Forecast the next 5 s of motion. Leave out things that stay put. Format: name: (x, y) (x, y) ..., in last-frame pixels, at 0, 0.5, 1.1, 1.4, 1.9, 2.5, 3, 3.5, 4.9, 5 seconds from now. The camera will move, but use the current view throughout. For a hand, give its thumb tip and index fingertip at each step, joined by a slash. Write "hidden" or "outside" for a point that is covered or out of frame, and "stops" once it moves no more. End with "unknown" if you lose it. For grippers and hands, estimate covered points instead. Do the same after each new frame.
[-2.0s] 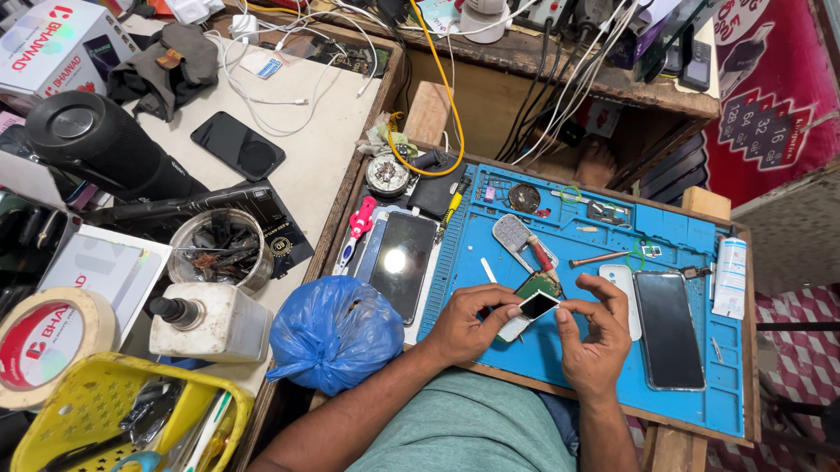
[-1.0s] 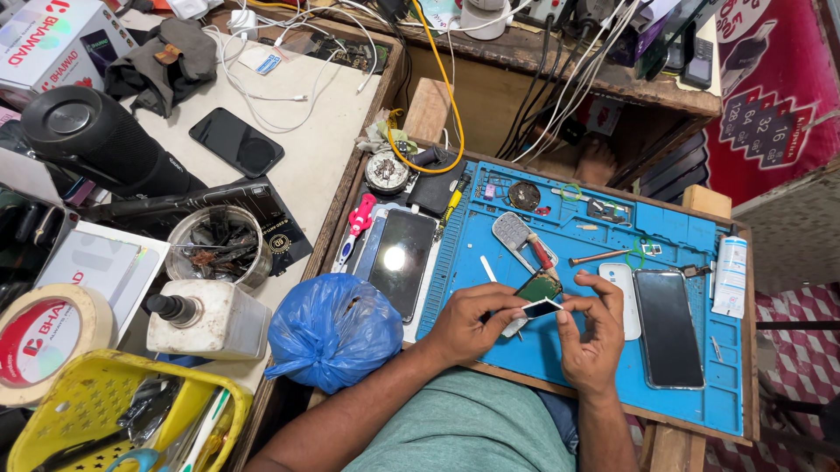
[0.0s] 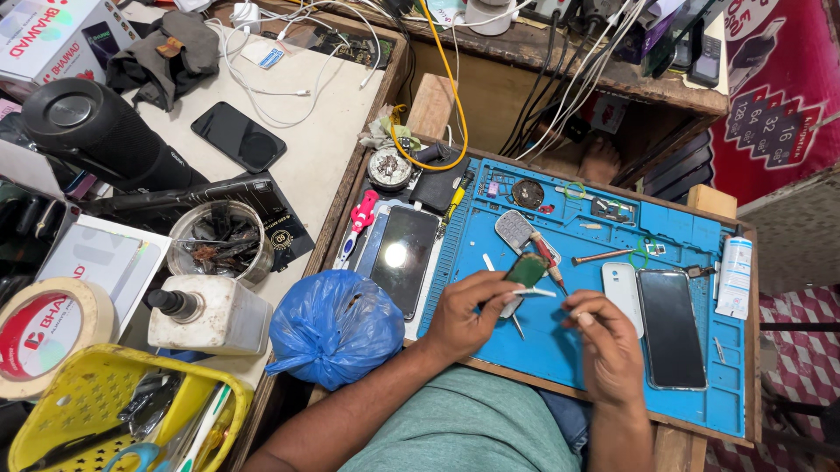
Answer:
green phone circuit board with small screen: (520, 282) (511, 277) (522, 292) (521, 286) (520, 290) (521, 293) (527, 294) (529, 303) (491, 301) (482, 307)
left hand: (510, 296)/(521, 286) (506, 288)/(512, 279) (513, 301)/(522, 289) (502, 300)/(517, 281) (500, 309)/(514, 276) (504, 313)/(498, 261) (506, 317)/(507, 266) (508, 324)/(514, 271) (489, 284)/(492, 296) (463, 278)/(488, 278)
right hand: (585, 317)/(575, 316) (789, 367)/(777, 365) (542, 313)/(552, 302) (532, 334)/(535, 328) (532, 334)/(536, 329) (530, 336)/(537, 332) (546, 313)/(559, 307) (543, 295)/(560, 276) (502, 341)/(512, 308) (514, 326)/(526, 309)

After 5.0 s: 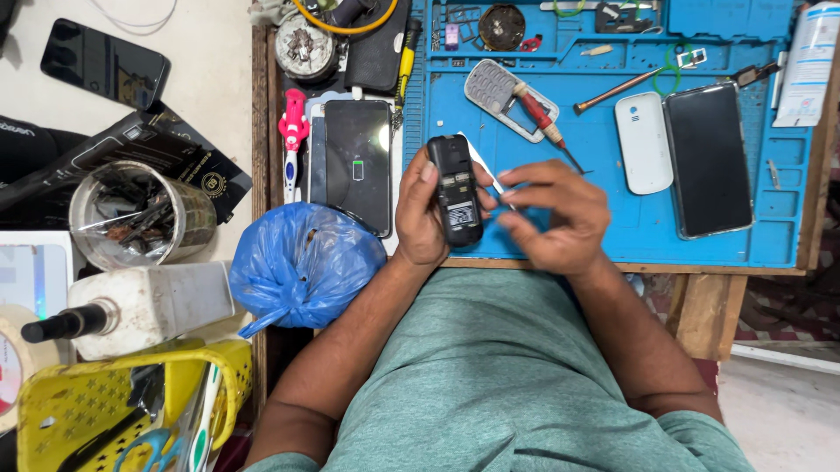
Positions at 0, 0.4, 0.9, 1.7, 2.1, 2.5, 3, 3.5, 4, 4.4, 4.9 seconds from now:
green phone circuit board with small screen: (457, 197) (444, 213) (444, 186) (486, 143) (504, 134) (508, 147) (488, 163) (488, 151) (493, 155) (499, 147) (504, 144)
black plastic phone housing: (455, 190) (443, 206) (442, 179) hidden hidden hidden hidden hidden hidden hidden hidden
left hand: (425, 169)/(458, 158) (414, 176)/(457, 171) (417, 153)/(453, 152) (476, 169)/(456, 115) (487, 168)/(486, 127) (479, 166)/(487, 142) (464, 195)/(475, 168) (489, 175)/(489, 158) (488, 180)/(495, 164) (487, 176)/(495, 156) (472, 159)/(490, 146)
right hand: (495, 216)/(508, 192) (507, 192)/(517, 184) (501, 184)/(508, 173) (497, 176)/(510, 122) (509, 173)/(524, 115) (509, 177)/(516, 128) (504, 198)/(508, 158) (512, 169)/(501, 147) (517, 173)/(503, 154) (528, 166)/(508, 148) (524, 170)/(502, 147)

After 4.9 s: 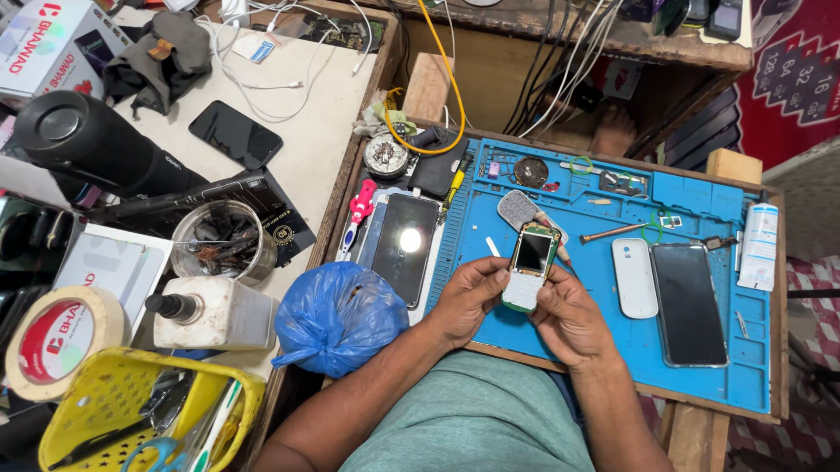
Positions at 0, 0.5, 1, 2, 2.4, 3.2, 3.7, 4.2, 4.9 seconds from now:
green phone circuit board with small screen: (530, 267) (530, 270) (525, 262) (527, 267) (520, 270) (538, 277) (568, 278) (575, 284) (622, 277)
black plastic phone housing: hidden hidden hidden hidden hidden (522, 273) (516, 254) (502, 253) (492, 241)
left hand: (503, 274)/(518, 267) (499, 275)/(521, 269) (509, 277)/(512, 265) (521, 289)/(516, 277) (522, 288)/(515, 264) (527, 297)/(520, 275) (499, 271)/(511, 253) (499, 275)/(482, 234) (513, 296)/(484, 229)
right hand: (544, 290)/(528, 270) (550, 290)/(520, 271) (543, 280)/(546, 271) (523, 303)/(542, 270) (522, 301)/(543, 268) (540, 316)/(552, 278) (584, 314)/(564, 286) (600, 320)/(562, 293) (650, 312)/(590, 291)

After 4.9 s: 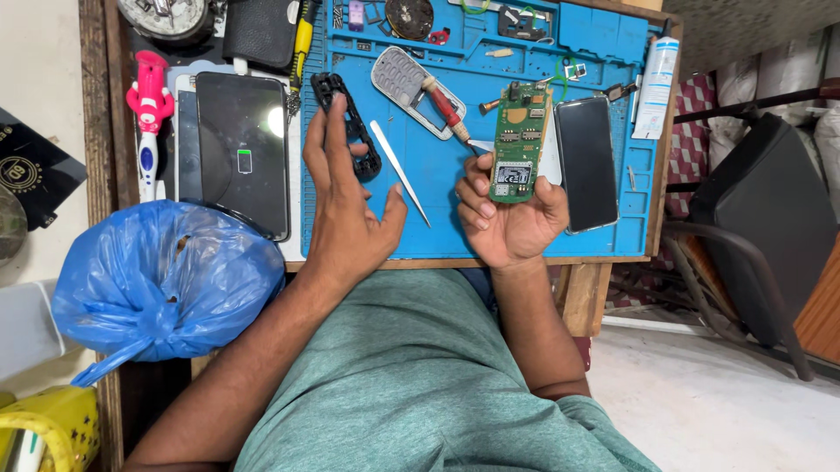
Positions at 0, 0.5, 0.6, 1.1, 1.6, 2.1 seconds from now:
green phone circuit board with small screen: (520, 142) (522, 135) (522, 136) (469, 161) (411, 192) (425, 205)
left hand: (393, 188)/(333, 100) (419, 205)/(362, 110) (423, 209)/(370, 113) (433, 212)/(398, 127) (398, 184)/(379, 142) (424, 217)/(423, 176)
right hand: (550, 181)/(484, 166) (553, 171)/(488, 152) (551, 171)/(488, 152) (514, 189)/(448, 179) (459, 220)/(452, 204) (458, 187)/(453, 172)

